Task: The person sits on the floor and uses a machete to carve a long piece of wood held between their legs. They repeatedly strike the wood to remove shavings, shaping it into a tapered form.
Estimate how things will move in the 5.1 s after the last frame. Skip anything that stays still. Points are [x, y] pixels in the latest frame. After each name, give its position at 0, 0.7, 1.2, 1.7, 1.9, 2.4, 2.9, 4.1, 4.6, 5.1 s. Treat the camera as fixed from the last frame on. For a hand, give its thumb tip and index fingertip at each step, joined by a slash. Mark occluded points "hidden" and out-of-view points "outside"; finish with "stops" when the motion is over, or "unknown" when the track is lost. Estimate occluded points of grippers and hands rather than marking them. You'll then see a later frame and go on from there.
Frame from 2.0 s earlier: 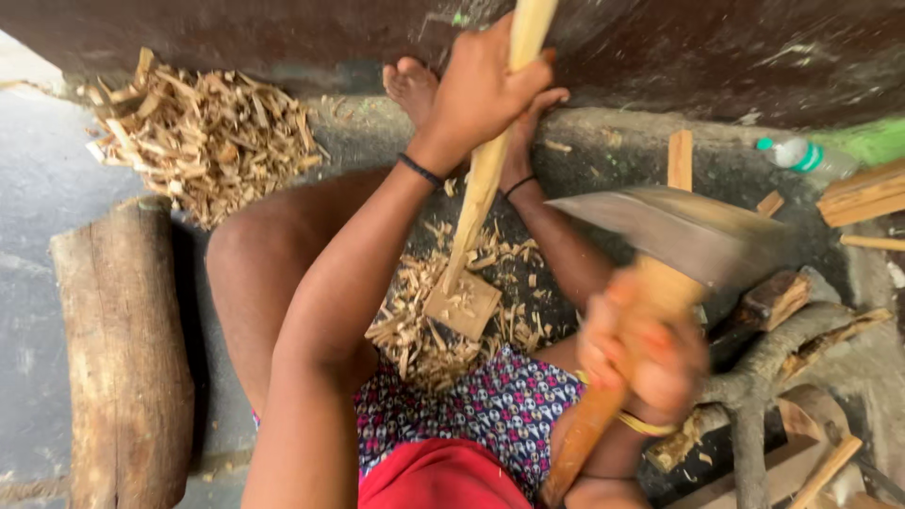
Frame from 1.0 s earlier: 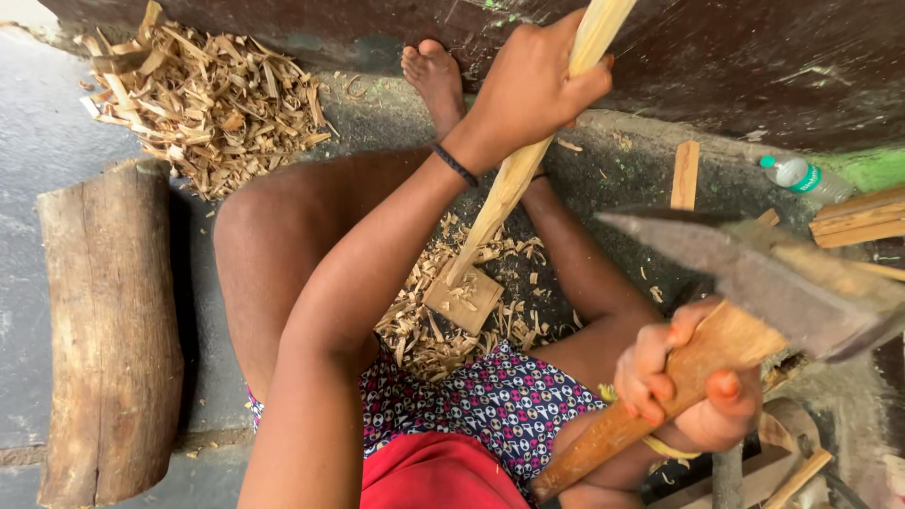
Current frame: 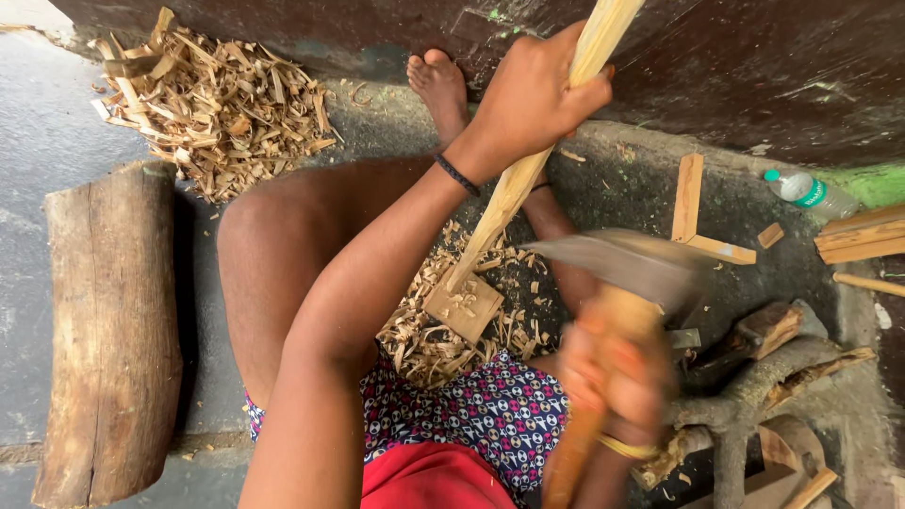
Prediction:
long pale tapered wooden stick: [530, 164] [522, 162] [518, 154] [525, 157] [520, 155] [509, 150] [521, 151] [513, 151] [519, 152] [514, 137]
wooden-handled adze with metal head: [615, 332] [703, 341] [547, 296] [576, 307] [536, 311] [685, 323] [550, 300] [602, 317] [535, 308] [482, 327]
left hand: [604, 82]/[597, 61] [595, 69]/[588, 48] [585, 54]/[573, 32] [591, 50]/[583, 24] [584, 47]/[573, 26] [576, 47]/[568, 21] [592, 51]/[582, 33] [582, 50]/[571, 29] [592, 49]/[582, 26] [575, 45]/[570, 25]
right hand: [614, 327]/[584, 318] [685, 349]/[645, 319] [548, 281]/[530, 281] [583, 295]/[558, 293] [533, 285]/[517, 292] [686, 336]/[643, 311] [550, 286]/[534, 286] [594, 313]/[571, 307] [526, 296]/[517, 300] [472, 308]/[471, 319]

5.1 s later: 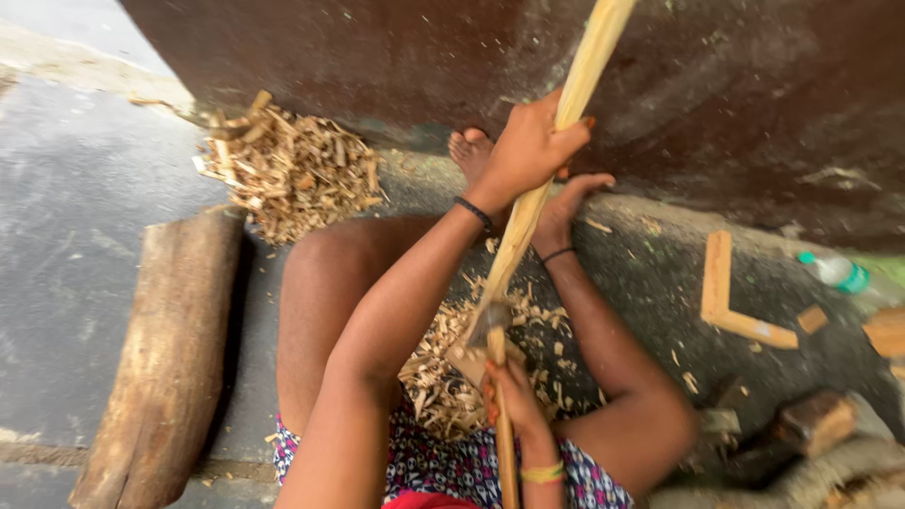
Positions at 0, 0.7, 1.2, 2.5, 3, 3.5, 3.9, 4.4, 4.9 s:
long pale tapered wooden stick: [534, 198] [530, 109] [521, 130] [559, 230] [551, 228] [545, 203] [558, 219] [569, 228] [579, 245]
wooden-handled adze with metal head: [499, 379] [511, 362] [529, 356] [509, 411] [528, 465] [530, 438] [524, 442] [578, 397] [587, 359]
left hand: [586, 129]/[583, 115] [551, 122]/[554, 117] [539, 149]/[543, 118] [631, 158]/[634, 141] [608, 139]/[604, 145] [597, 134]/[577, 150] [635, 141]/[610, 160] [644, 154]/[625, 157] [653, 163]/[648, 147]
right hand: [491, 359]/[489, 369] [516, 320]/[510, 326] [618, 182]/[580, 171] [498, 397]/[495, 400] [509, 471]/[513, 463] [510, 448]/[516, 437] [506, 446]/[510, 436] [571, 385]/[558, 373] [603, 350]/[575, 345]

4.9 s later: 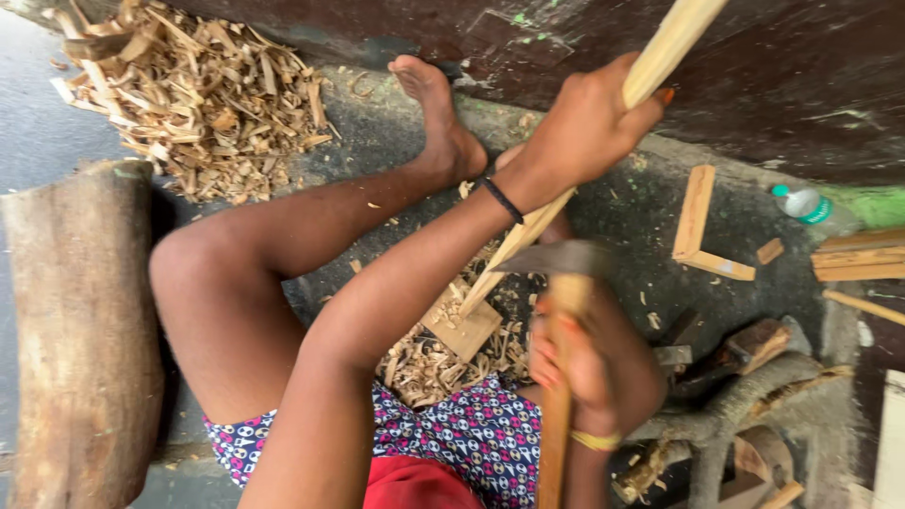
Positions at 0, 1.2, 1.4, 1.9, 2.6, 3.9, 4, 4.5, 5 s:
long pale tapered wooden stick: [557, 201] [556, 188] [546, 189] [543, 197] [539, 213] [530, 208] [524, 205] [533, 213] [544, 208]
wooden-handled adze with metal head: [563, 332] [542, 324] [560, 327] [567, 325] [559, 324] [774, 379] [756, 381] [598, 326] [585, 334]
left hand: [659, 97]/[652, 71] [645, 91]/[632, 69] [637, 120]/[624, 110] [615, 143]/[623, 127] [610, 133]/[612, 113] [595, 125]/[600, 107] [589, 121]/[597, 105] [601, 133]/[606, 121] [618, 123]/[604, 123]
right hand: [582, 324]/[549, 314] [535, 310]/[521, 305] [558, 309]/[538, 306] [564, 305]/[543, 300] [561, 311]/[540, 309] [787, 386]/[732, 341] [749, 372]/[698, 338] [607, 305]/[579, 297] [584, 320]/[562, 315]

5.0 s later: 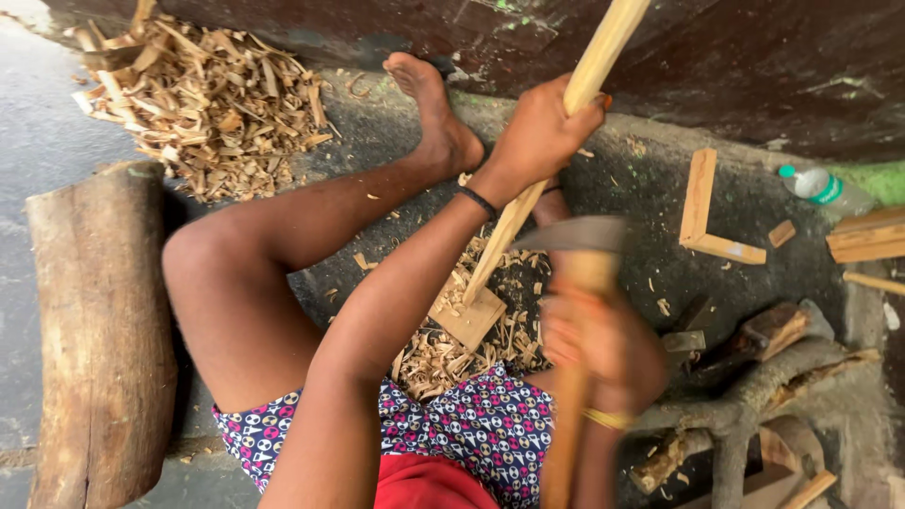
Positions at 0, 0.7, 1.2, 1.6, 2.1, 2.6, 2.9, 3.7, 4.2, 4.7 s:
long pale tapered wooden stick: [534, 191] [522, 183] [526, 182] [524, 181] [521, 177] [522, 184] [523, 181] [531, 186] [525, 173] [523, 169]
wooden-handled adze with metal head: [580, 314] [741, 350] [563, 299] [763, 348] [556, 299] [567, 312] [512, 362] [500, 358] [521, 331] [521, 331]
left hand: [602, 100]/[590, 103] [588, 95]/[578, 98] [588, 99]/[584, 102] [592, 94]/[581, 98] [589, 92]/[574, 102] [593, 93]/[576, 102] [599, 85]/[586, 91] [598, 93]/[599, 95] [579, 95]/[591, 98] [575, 88]/[563, 114]
right hand: [579, 300]/[557, 297] [744, 350]/[692, 315] [557, 278]/[541, 280] [735, 325]/[689, 310] [557, 274]/[538, 276] [549, 294]/[534, 298] [498, 322]/[491, 331] [479, 352]/[520, 317] [540, 93]/[582, 80] [602, 82]/[579, 79]

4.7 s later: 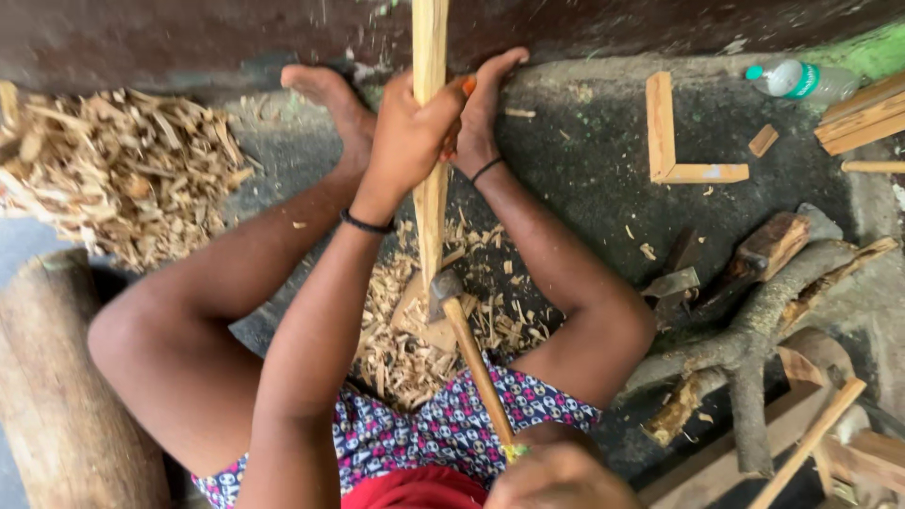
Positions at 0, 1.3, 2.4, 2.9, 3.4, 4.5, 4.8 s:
long pale tapered wooden stick: [433, 184] [418, 168] [430, 185] [434, 190] [427, 187] [437, 187] [427, 175]
wooden-handled adze with metal head: [468, 346] [468, 346] [476, 377] [487, 362] [557, 331] [478, 332] [489, 316]
left hand: [461, 87]/[458, 116] [443, 71]/[438, 103] [459, 80]/[461, 99] [481, 95]/[484, 105] [467, 93]/[476, 83] [486, 85]/[476, 103] [473, 68]/[462, 96]
right hand: [512, 60]/[497, 58] [494, 66]/[497, 52] [467, 380]/[461, 365] [488, 358]/[481, 344] [557, 345]/[548, 302] [487, 326]/[484, 322] [507, 313]/[499, 295]

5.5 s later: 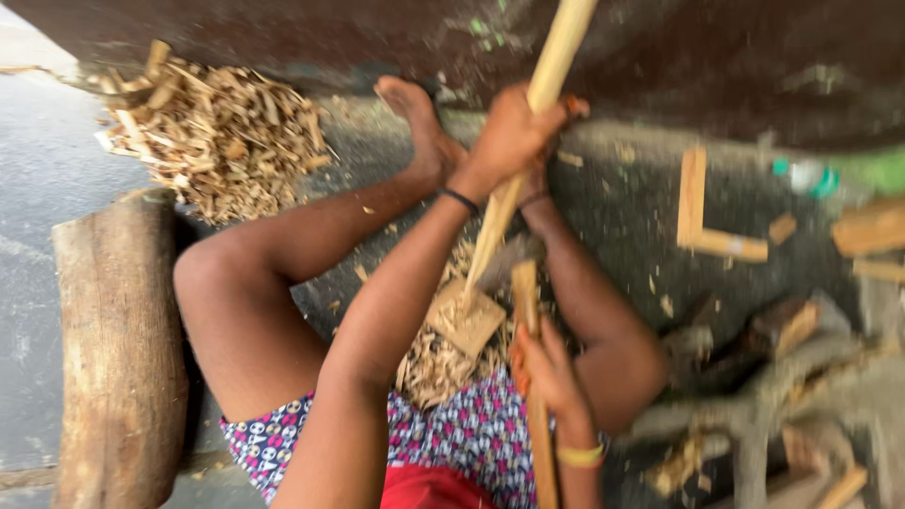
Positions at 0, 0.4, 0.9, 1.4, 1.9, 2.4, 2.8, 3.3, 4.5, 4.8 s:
wooden-handled adze with metal head: [530, 328] [719, 324] [557, 302] [609, 314] [621, 295] [535, 320] [703, 292] [547, 312] [728, 334] [597, 318]
left hand: [566, 103]/[561, 117] [568, 105]/[553, 115] [562, 107]/[556, 106] [563, 109]/[562, 104] [562, 112]/[567, 104] [569, 104]/[560, 105] [564, 104]/[561, 101] [572, 103]/[566, 102] [554, 103]/[545, 107] [558, 103]/[549, 109]
right hand: [523, 326]/[515, 318] [681, 356]/[664, 301] [554, 310]/[545, 292] [588, 332]/[581, 308] [606, 321]/[602, 295] [527, 327]/[521, 322] [668, 317]/[658, 280] [536, 324]/[530, 318] [680, 355]/[676, 319] [584, 340]/[575, 322]

